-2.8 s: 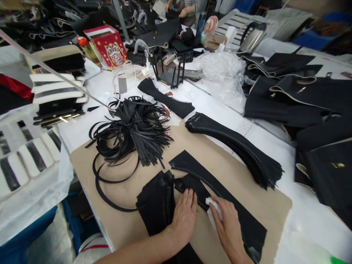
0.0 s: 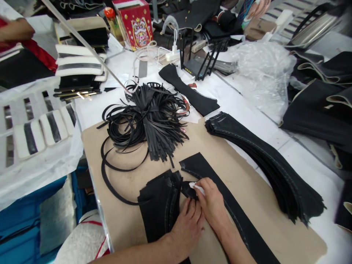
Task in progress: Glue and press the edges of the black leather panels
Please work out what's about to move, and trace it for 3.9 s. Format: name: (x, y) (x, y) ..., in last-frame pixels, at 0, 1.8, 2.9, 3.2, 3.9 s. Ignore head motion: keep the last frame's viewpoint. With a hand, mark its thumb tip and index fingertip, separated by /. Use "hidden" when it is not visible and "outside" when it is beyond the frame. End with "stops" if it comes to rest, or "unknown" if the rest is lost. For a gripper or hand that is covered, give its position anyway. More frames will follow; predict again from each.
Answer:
curved black leather panel: (208, 218) (220, 227) (232, 252) (219, 231) (207, 239)
small white wiping cloth: (196, 188) hidden (349, 261) stops
left hand: (207, 228)/(204, 207) (202, 221)/(207, 209) outside outside/(222, 254) outside/(228, 263)
right hand: (195, 186)/(193, 189) (298, 248)/(297, 232) (240, 257)/(237, 253) outside outside

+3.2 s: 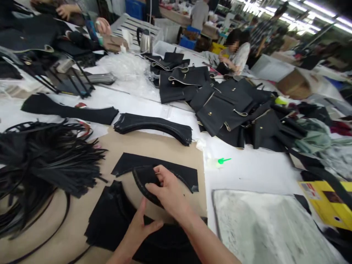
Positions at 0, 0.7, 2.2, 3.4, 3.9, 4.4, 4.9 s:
curved black leather panel: (151, 187) (166, 196) (175, 161) stops
small white wiping cloth: (201, 145) (201, 145) (201, 145) (237, 185) (248, 187) (243, 195) (239, 192)
glue bottle with green nozzle: (216, 163) (216, 163) (216, 163) (220, 163) (218, 170) (217, 170) (217, 167)
left hand: (159, 219)/(155, 196) (141, 197)/(138, 197) (125, 173)/(117, 160) (223, 168)/(224, 158) (218, 174)/(229, 170) (216, 170)/(226, 169) (218, 168)/(226, 167)
right hand: (146, 185)/(148, 178) (201, 175)/(201, 171) (212, 176)/(211, 173) (240, 180)/(235, 181) (252, 188)/(248, 186) (248, 190)/(240, 189) (243, 187)/(236, 187)

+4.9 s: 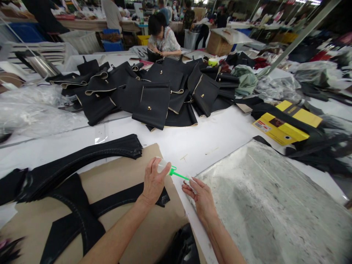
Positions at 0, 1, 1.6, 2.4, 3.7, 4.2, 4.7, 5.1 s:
small white wiping cloth: (193, 184) (185, 182) (157, 200) (164, 193) (163, 200) (172, 197) (173, 195) (157, 198)
glue bottle with green nozzle: (165, 168) (163, 158) stops
left hand: (162, 171)/(170, 165) (167, 163)/(162, 152) (153, 208)/(157, 204) (153, 213)/(159, 203) stops
right hand: (189, 179)/(188, 179) (185, 181)/(186, 179) (161, 200)/(157, 201) (170, 195)/(165, 193) (165, 197)/(164, 199) (172, 194)/(173, 197) (172, 192)/(173, 195) (161, 198)/(156, 193)

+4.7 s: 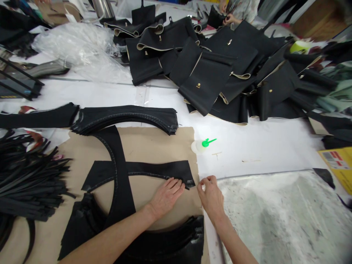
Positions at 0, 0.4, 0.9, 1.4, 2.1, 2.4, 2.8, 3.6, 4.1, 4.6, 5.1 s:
small white wiping cloth: (203, 187) (190, 184) (187, 183) (196, 180) (188, 182) (187, 182) (188, 184) (187, 184) (192, 181) (195, 178) (195, 179)
right hand: (202, 183)/(201, 186) (192, 185)/(188, 177) (191, 183)/(189, 183) (200, 181)/(197, 182) (195, 181)/(192, 184) (194, 182)/(191, 183) (195, 184)/(191, 184) (192, 183)/(189, 183) (197, 182)/(193, 177) (199, 180)/(196, 179) (200, 180)/(198, 181)

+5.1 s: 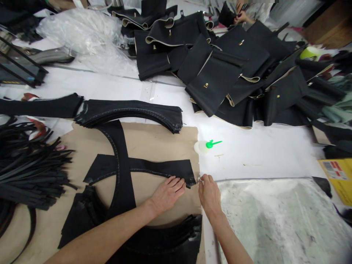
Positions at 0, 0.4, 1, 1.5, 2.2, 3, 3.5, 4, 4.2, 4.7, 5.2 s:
curved black leather panel: (124, 169) (124, 169) (124, 169) (124, 169) (124, 169) (123, 178) (119, 185) (129, 191) (148, 175) (150, 167) (154, 167)
small white wiping cloth: (200, 180) (209, 182) (201, 179) (195, 185) (231, 164) (225, 161) stops
left hand: (180, 193)/(187, 186) (180, 193)/(187, 186) (180, 193)/(187, 186) (180, 193)/(187, 186) (183, 194)/(189, 186) (113, 146)/(109, 147) (79, 161)/(85, 153) (61, 176)/(66, 163) (59, 175)/(58, 167) (88, 178)/(85, 171) (93, 169)/(94, 166)
right hand: (203, 180)/(201, 181) (205, 180)/(203, 180) (201, 180)/(200, 179) (200, 186)/(197, 185) (231, 161)/(229, 162) unknown

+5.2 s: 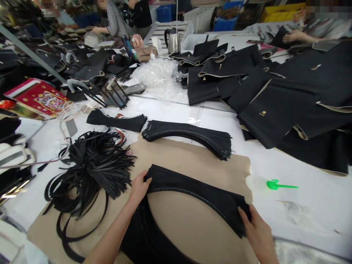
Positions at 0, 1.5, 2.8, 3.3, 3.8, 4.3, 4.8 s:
left hand: (151, 179)/(151, 176) (180, 190)/(184, 187) (202, 181)/(203, 185) (199, 186)/(204, 185) (149, 178)/(147, 174) (168, 188)/(174, 181) (172, 192)/(179, 185)
right hand: (239, 208)/(243, 213) (246, 213)/(250, 202) (251, 239)/(250, 218) (249, 217)/(251, 202) (242, 216)/(248, 205) (248, 211)/(252, 201) (249, 211)/(255, 201)

